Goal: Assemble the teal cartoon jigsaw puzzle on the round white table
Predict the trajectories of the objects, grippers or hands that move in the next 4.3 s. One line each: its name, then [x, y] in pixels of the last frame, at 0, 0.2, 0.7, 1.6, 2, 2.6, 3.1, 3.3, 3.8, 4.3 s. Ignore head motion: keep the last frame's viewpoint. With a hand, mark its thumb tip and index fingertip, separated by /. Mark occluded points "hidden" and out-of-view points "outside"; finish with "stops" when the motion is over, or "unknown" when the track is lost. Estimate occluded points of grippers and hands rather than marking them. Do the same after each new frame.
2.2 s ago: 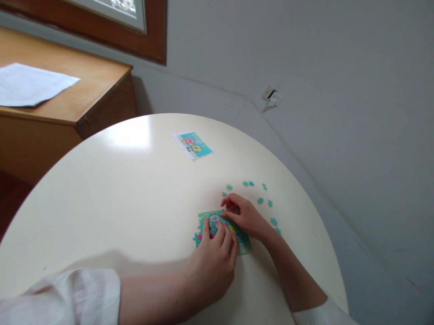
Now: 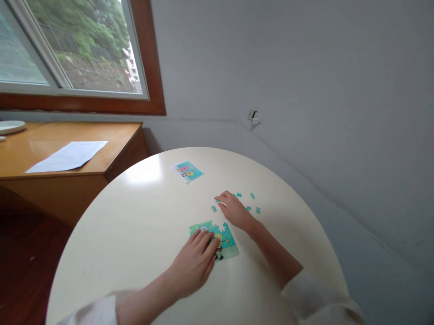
teal jigsaw piece: [217, 200] [217, 199] [221, 203] [223, 205] [223, 206] [197, 219] [194, 226] [189, 224] [187, 228] [188, 228]
left hand: [213, 256]/[221, 242] [210, 256]/[220, 243] [191, 229]/[196, 221] [182, 221]/[187, 217] [178, 219]/[183, 217] [191, 229]/[193, 216] [192, 231]/[195, 225] [189, 229]/[190, 224] [186, 231]/[186, 230] [188, 233]/[188, 229]
right hand: [221, 204]/[214, 202] [219, 205]/[213, 203] [223, 205]/[217, 204] [224, 207]/[221, 205] [224, 207]/[223, 206] [199, 217]/[200, 216] [196, 221]/[194, 219] [198, 219]/[195, 217] stops

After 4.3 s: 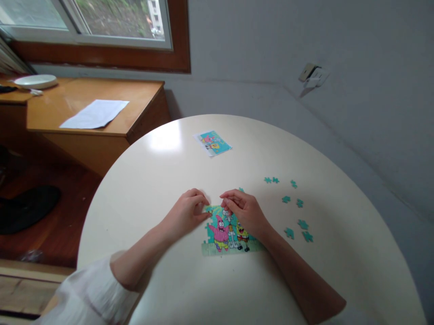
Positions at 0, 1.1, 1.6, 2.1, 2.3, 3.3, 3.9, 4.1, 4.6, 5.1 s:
teal jigsaw piece: [241, 190] [241, 190] [241, 190] [241, 190] [241, 190] [240, 192] [229, 196] [220, 202] [217, 205] [215, 209]
left hand: [208, 213]/[209, 209] [207, 210]/[209, 211] [207, 210]/[207, 217] [209, 208]/[210, 214] [210, 208]/[213, 214] [202, 199]/[210, 200] [208, 202]/[213, 199] [211, 207]/[217, 201] [213, 211]/[221, 203] [213, 214]/[221, 207]
right hand: [224, 200]/[221, 200] [224, 201]/[220, 200] [224, 201]/[220, 201] [252, 183]/[250, 182] [248, 190]/[245, 184] [241, 193]/[240, 191] [233, 196]/[227, 197] [224, 204]/[216, 199] [220, 203]/[219, 201] [217, 204]/[217, 201]

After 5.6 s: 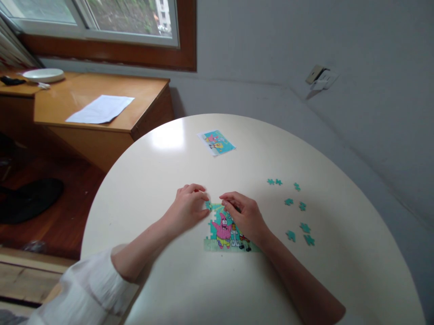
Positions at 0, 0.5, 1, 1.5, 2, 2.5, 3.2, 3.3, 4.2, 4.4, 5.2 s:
left hand: [207, 210]/[209, 203] [204, 211]/[208, 204] [204, 211]/[209, 203] [205, 211]/[209, 206] [202, 210]/[209, 205] [202, 208]/[209, 205] [203, 209]/[208, 205] [202, 209]/[208, 205] [193, 202]/[205, 204] [192, 201]/[204, 203] [233, 237]/[241, 213]
right hand: [224, 202]/[220, 201] [223, 203]/[217, 204] [218, 209]/[207, 207] [218, 209]/[208, 208] [219, 210]/[207, 211] [221, 212]/[209, 214] [221, 212]/[209, 212] [222, 210]/[210, 210] [228, 228]/[226, 204] [252, 214]/[253, 191] [301, 206]/[295, 192]

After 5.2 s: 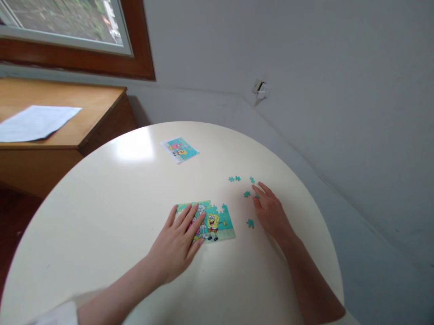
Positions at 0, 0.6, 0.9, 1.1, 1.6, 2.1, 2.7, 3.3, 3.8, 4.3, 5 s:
teal jigsaw piece: [252, 180] [252, 180] [252, 180] [252, 180] [254, 181] [252, 181] [189, 200] [179, 213] [181, 215] stops
left hand: [202, 239]/[207, 214] [189, 225]/[191, 199] [192, 227]/[194, 205] [179, 211]/[179, 191] [165, 199]/[165, 185] [163, 199]/[163, 185] [165, 201]/[166, 190] [168, 203]/[170, 192] [168, 204]/[171, 193] [167, 203]/[171, 193] [168, 208]/[174, 203]
right hand: [256, 196]/[251, 185] [262, 196]/[257, 186] [261, 195]/[256, 188] [258, 184]/[254, 180] [255, 182]/[253, 180] [253, 182]/[252, 182] [197, 202]/[191, 202] [184, 213]/[179, 218] [187, 211]/[181, 216] [187, 209]/[178, 209] [231, 193]/[239, 197]

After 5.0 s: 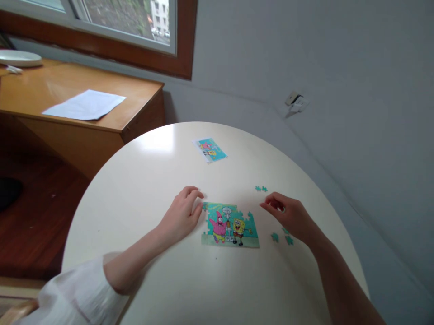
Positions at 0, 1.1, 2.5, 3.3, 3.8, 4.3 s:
teal jigsaw piece: [285, 230] [285, 230] [284, 229] [282, 225] [285, 220] [255, 200]
right hand: [261, 202]/[268, 207] [292, 215]/[290, 217] [287, 231]/[286, 227] [281, 226]/[280, 223] [283, 222]/[284, 223] [254, 197]/[250, 197]

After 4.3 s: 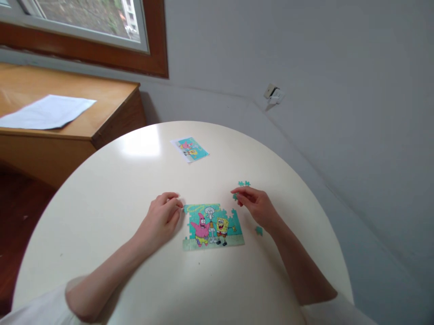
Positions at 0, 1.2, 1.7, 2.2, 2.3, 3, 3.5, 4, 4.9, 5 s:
teal jigsaw piece: [235, 197] [226, 202] [199, 208] [191, 207] [191, 208] [191, 210] [191, 214] [199, 206] [206, 203] [208, 201]
left hand: [176, 210]/[182, 210] [178, 211]/[184, 211] [178, 211]/[185, 212] [185, 211]/[191, 217] [184, 211]/[190, 216] [184, 211]/[190, 214] [185, 207]/[187, 213] [181, 208]/[184, 211] stops
right hand: [235, 194]/[232, 194] [225, 202]/[224, 198] [199, 208]/[199, 207] [190, 208]/[197, 209] [190, 208]/[196, 207] [190, 210]/[194, 207] [187, 215]/[195, 218] [197, 206]/[202, 210] [204, 200]/[209, 204] [206, 200]/[211, 204]

